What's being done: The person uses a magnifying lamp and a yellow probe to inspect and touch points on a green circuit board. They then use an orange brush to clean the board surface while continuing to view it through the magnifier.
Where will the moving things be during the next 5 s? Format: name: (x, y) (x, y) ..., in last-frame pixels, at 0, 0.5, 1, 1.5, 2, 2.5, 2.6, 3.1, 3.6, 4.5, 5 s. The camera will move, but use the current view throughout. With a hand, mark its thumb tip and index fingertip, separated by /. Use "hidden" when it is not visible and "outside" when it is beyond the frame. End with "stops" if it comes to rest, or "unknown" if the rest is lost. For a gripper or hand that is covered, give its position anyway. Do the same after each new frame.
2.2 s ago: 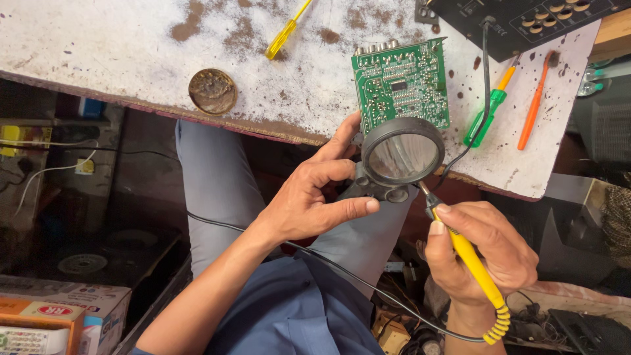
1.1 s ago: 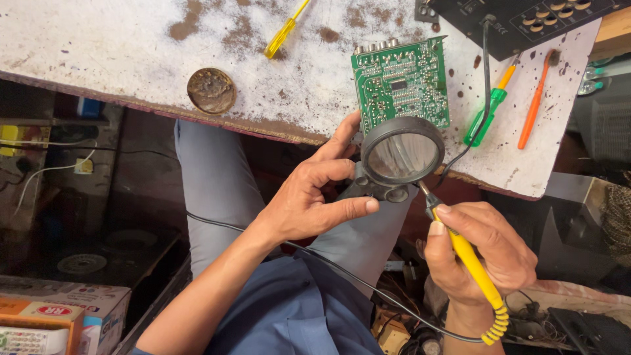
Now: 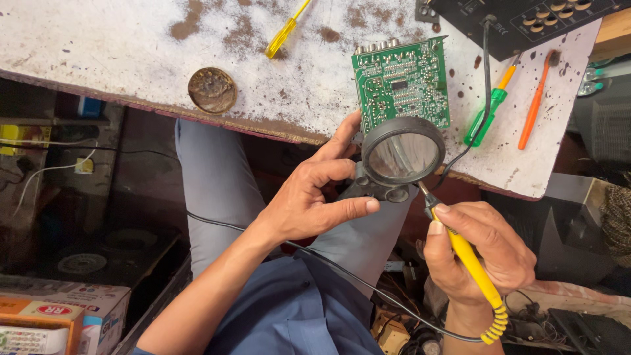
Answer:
yellow soldering iron probe: (459, 244) (466, 246) (491, 234) (482, 236) (479, 238) (478, 236) (481, 231) (494, 222) (483, 225) stops
right hand: (439, 217)/(444, 203) (450, 221)/(455, 209) (496, 222)/(494, 214) (483, 223)/(479, 219) (478, 219)/(474, 218) (476, 215)/(476, 210) (479, 211)/(475, 210) (500, 207)/(488, 212) (485, 207)/(477, 204) (483, 207)/(474, 204) (489, 208)/(479, 207)

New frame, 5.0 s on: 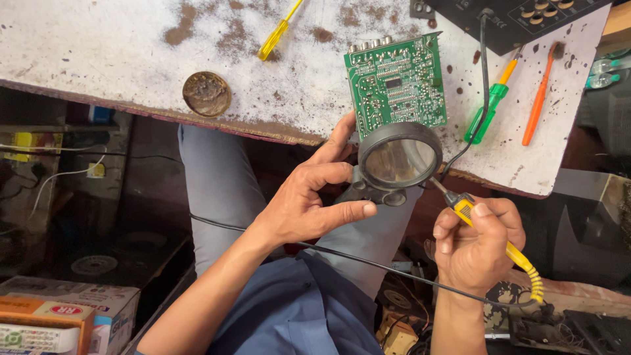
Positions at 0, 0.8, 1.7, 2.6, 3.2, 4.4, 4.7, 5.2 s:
yellow soldering iron probe: (481, 225) (486, 220) (483, 216) (474, 219) (469, 224) (459, 236) stops
left hand: (373, 213)/(351, 197) (370, 212)/(352, 198) (367, 213)/(336, 198) stops
right hand: (485, 208)/(476, 207) (494, 203)/(483, 204) (488, 197)/(479, 198) (476, 203)/(471, 196) (466, 205)/(463, 204) (446, 214)/(447, 211) (448, 214)/(453, 206) (450, 217)/(451, 212)

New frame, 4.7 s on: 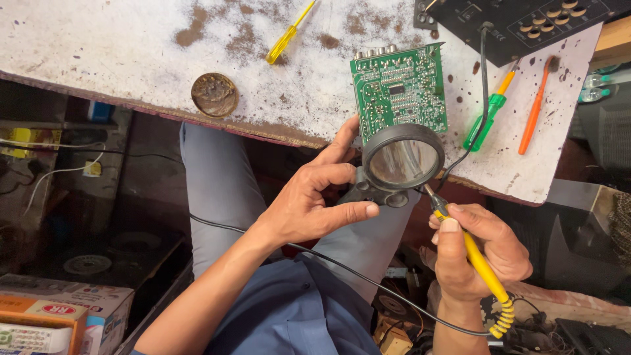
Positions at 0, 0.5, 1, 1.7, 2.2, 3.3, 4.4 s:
yellow soldering iron probe: (463, 239) (465, 240) (467, 239) (464, 237) (471, 226) (478, 213) (464, 228)
right hand: (453, 217)/(457, 209) (454, 220)/(456, 215) (460, 221)/(463, 215) (456, 216)/(457, 213) (473, 207)/(473, 198) (480, 192)/(471, 195) (465, 211)/(460, 210)

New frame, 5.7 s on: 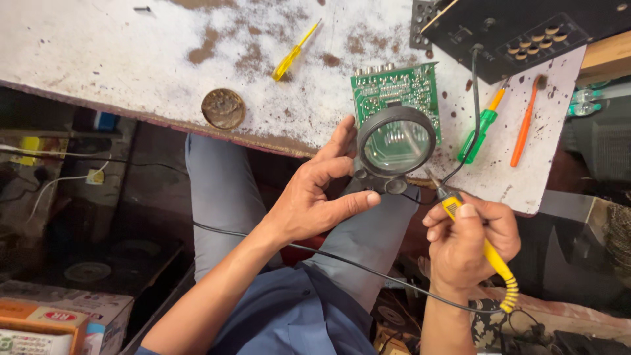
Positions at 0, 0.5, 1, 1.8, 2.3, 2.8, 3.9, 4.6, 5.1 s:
black magnifying glass: (391, 155) (393, 147) (396, 150) (395, 146) (397, 139) (395, 135) (367, 128) (395, 141) (382, 129)
yellow soldering iron probe: (463, 221) (446, 214) (451, 208) (455, 209) (461, 208) (470, 213) (502, 283) (531, 310) (509, 300)
left hand: (374, 201)/(355, 188) (375, 195)/(369, 176) (377, 199)/(362, 183) (377, 197)/(369, 178) (379, 190)/(370, 176) (379, 186)/(376, 169) (364, 168)/(368, 153) (393, 170)/(390, 168) (378, 161)/(376, 158)
right hand: (469, 208)/(466, 202) (451, 201)/(446, 197) (454, 195)/(453, 190) (460, 195)/(460, 190) (467, 197)/(466, 191) (475, 202)/(474, 193) (519, 281)/(510, 275) (550, 311)/(537, 302) (526, 303)/(512, 289)

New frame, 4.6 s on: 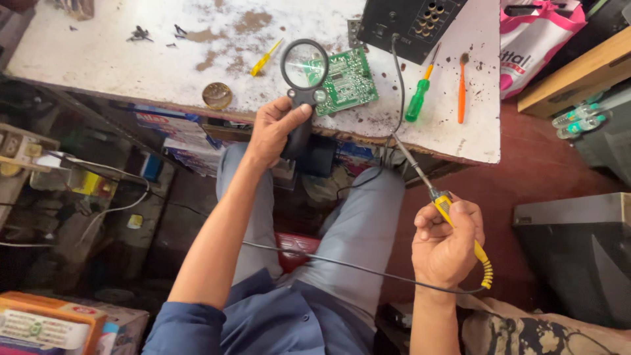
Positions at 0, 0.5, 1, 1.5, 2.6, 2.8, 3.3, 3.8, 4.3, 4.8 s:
black magnifying glass: (303, 87) (295, 83) (318, 109) (332, 96) (335, 90) (337, 92) stops
yellow soldering iron probe: (449, 212) (444, 220) (431, 191) (442, 186) (443, 174) (438, 169) (437, 169) (433, 165) (415, 144) (408, 136)
green circuit board: (341, 83) (341, 83) (341, 83) (322, 90) (329, 86) (329, 88) (327, 89) stops
left hand: (308, 110)/(308, 111) (298, 108)/(299, 108) (318, 137)/(317, 126) (326, 123)/(317, 125) (328, 120)/(314, 125) (329, 123)/(316, 125) (329, 125)/(321, 117) (331, 125)/(316, 122) stops
right hand: (462, 207)/(452, 203) (457, 218)/(445, 210) (447, 187)/(432, 177) (459, 183)/(443, 176) (458, 169)/(440, 169) (452, 164)/(436, 164) (451, 164)/(435, 164) (446, 157)/(432, 163) (422, 131)/(418, 134) (411, 121)/(404, 128)

